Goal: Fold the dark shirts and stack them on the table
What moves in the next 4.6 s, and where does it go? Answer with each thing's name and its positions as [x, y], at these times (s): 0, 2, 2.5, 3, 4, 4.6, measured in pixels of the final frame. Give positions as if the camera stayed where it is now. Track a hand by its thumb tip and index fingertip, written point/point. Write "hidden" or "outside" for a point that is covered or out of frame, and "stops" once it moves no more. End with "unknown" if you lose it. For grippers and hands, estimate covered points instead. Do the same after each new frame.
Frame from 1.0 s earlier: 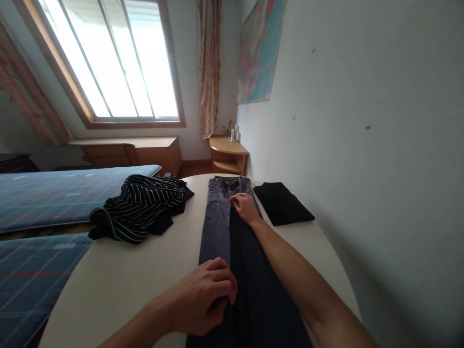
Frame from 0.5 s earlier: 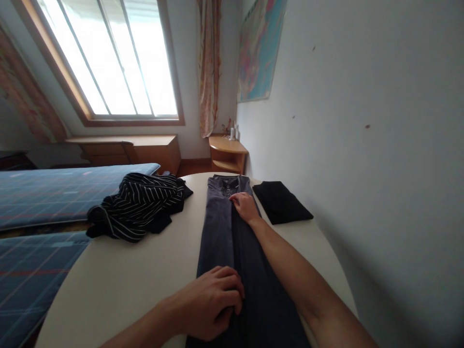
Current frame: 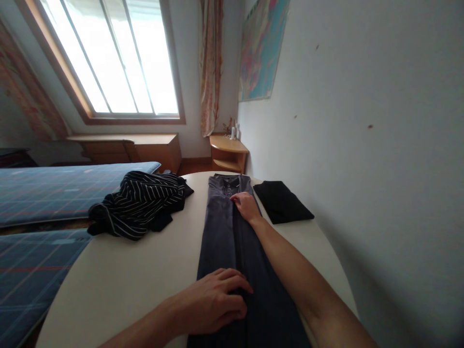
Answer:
dark gray-blue polo shirt: [236, 240] [239, 249] [240, 251] [240, 261] [237, 242] [232, 235]
right hand: [235, 199]/[230, 200] [238, 240]/[234, 227] [240, 245]/[235, 227] [242, 248]/[237, 244] [232, 189]/[237, 185] [218, 181]/[220, 182]

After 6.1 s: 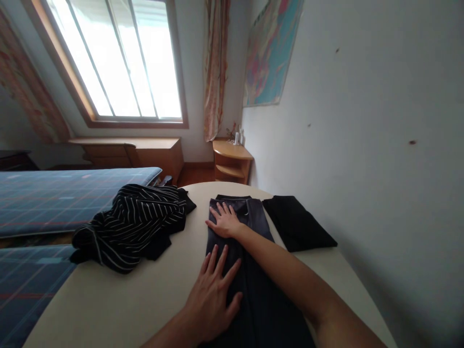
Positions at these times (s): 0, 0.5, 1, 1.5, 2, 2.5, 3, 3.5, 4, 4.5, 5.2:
dark gray-blue polo shirt: [246, 271] [246, 276] [249, 290] [242, 268] [246, 282] [248, 291] [249, 297] [250, 301] [252, 302] [251, 300] [250, 297]
left hand: [239, 295]/[242, 259] [240, 296]/[243, 262] [242, 293]/[241, 260] [237, 247]/[235, 227] [248, 299]/[245, 265] outside/[254, 302] outside outside outside outside outside
right hand: [205, 222]/[210, 208] [223, 214]/[225, 205] [236, 255]/[235, 236] [233, 219]/[231, 210] [241, 253]/[241, 234] [250, 296]/[246, 264] [263, 311]/[251, 285] [264, 313]/[253, 289] [268, 315]/[256, 291] [267, 312]/[257, 290] [267, 310]/[258, 293]

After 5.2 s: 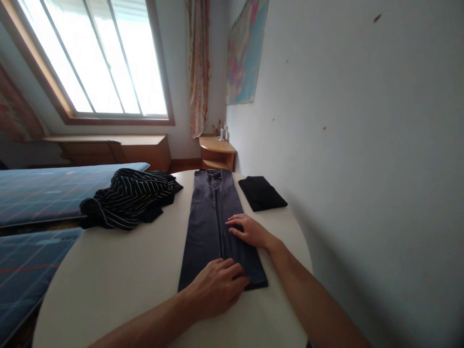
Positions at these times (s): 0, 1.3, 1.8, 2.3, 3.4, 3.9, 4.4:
left hand: [241, 287]/[247, 284] [221, 300]/[227, 295] [218, 293]/[221, 294] [208, 270]/[211, 272] [200, 277]/[200, 273] [215, 281]/[215, 283] [211, 284]/[217, 267]
right hand: [229, 230]/[225, 224] [225, 247]/[217, 242] [227, 248]/[220, 249] [228, 249]/[223, 248] [226, 264]/[220, 263] [224, 272]/[228, 268] [226, 268]/[224, 266]

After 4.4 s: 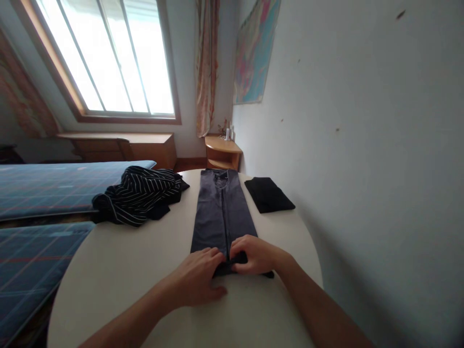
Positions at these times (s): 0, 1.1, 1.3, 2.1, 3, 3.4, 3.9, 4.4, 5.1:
dark gray-blue polo shirt: [225, 221] [223, 217] [222, 215] [222, 224] [221, 223] [220, 243] [220, 236] [221, 242] [224, 259]
left hand: [219, 285]/[225, 268] [204, 243]/[210, 239] [203, 227]/[209, 225] [200, 241]/[206, 231] [202, 229]/[206, 223] [198, 249]/[198, 243] [199, 222]/[200, 219] [200, 230]/[201, 226] [201, 238]/[202, 236]
right hand: [235, 269]/[232, 268] [238, 248]/[232, 247] [237, 228]/[229, 228] [232, 242]/[228, 238] [236, 226]/[233, 223] [241, 249]/[233, 242] [239, 223]/[234, 219] [239, 227]/[235, 223] [244, 234]/[242, 233]

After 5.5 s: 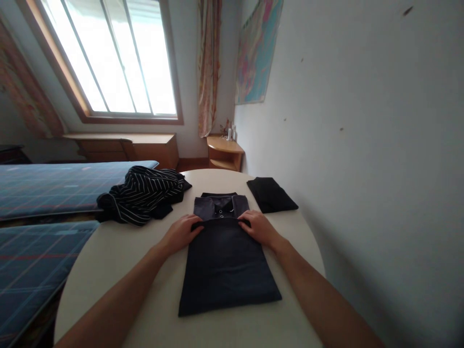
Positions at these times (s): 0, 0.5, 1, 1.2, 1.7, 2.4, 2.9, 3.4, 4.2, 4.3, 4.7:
dark gray-blue polo shirt: [225, 253] [228, 275] [228, 270] [228, 269] [229, 278] [229, 264] [228, 263] [227, 264] [229, 253] [225, 248] [225, 243]
left hand: [203, 226]/[204, 225] [202, 250]/[202, 245] [203, 225]/[203, 221] [204, 229]/[204, 225] [200, 235]/[203, 233] [201, 211]/[202, 204] [198, 212]/[199, 209] [198, 211]/[197, 203] [234, 251]/[232, 228] [241, 262]/[238, 235] [232, 265]/[237, 238]
right hand: [240, 223]/[237, 222] [246, 245]/[244, 244] [242, 221]/[240, 219] [242, 226]/[240, 223] [247, 233]/[243, 229] [243, 210]/[241, 204] [245, 207]/[243, 202] [246, 208]/[245, 203] [233, 223]/[235, 210] [234, 221]/[240, 209] [242, 214]/[252, 213]

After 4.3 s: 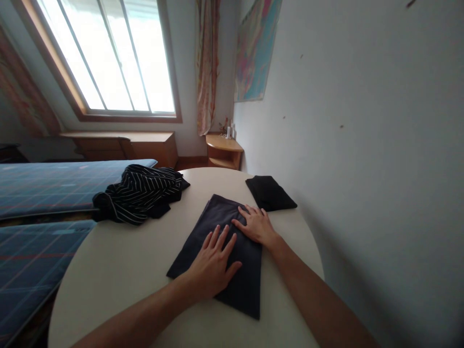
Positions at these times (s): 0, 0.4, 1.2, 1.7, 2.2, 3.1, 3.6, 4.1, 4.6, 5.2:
dark gray-blue polo shirt: [223, 248] [223, 244] [221, 244] [220, 249] [221, 249] [224, 238] stops
left hand: [240, 263]/[237, 235] [230, 265]/[236, 238] [232, 287]/[247, 258] [240, 295]/[256, 280] [244, 277]/[249, 246] [229, 236]/[224, 216] [235, 230]/[224, 214] [250, 304]/[247, 263] [249, 304]/[252, 269] [237, 282]/[246, 272]
right hand: [232, 220]/[238, 208] [241, 214]/[251, 213] [241, 211]/[240, 209] [250, 212]/[255, 211] [251, 213]/[259, 214] [255, 212]/[248, 209] stops

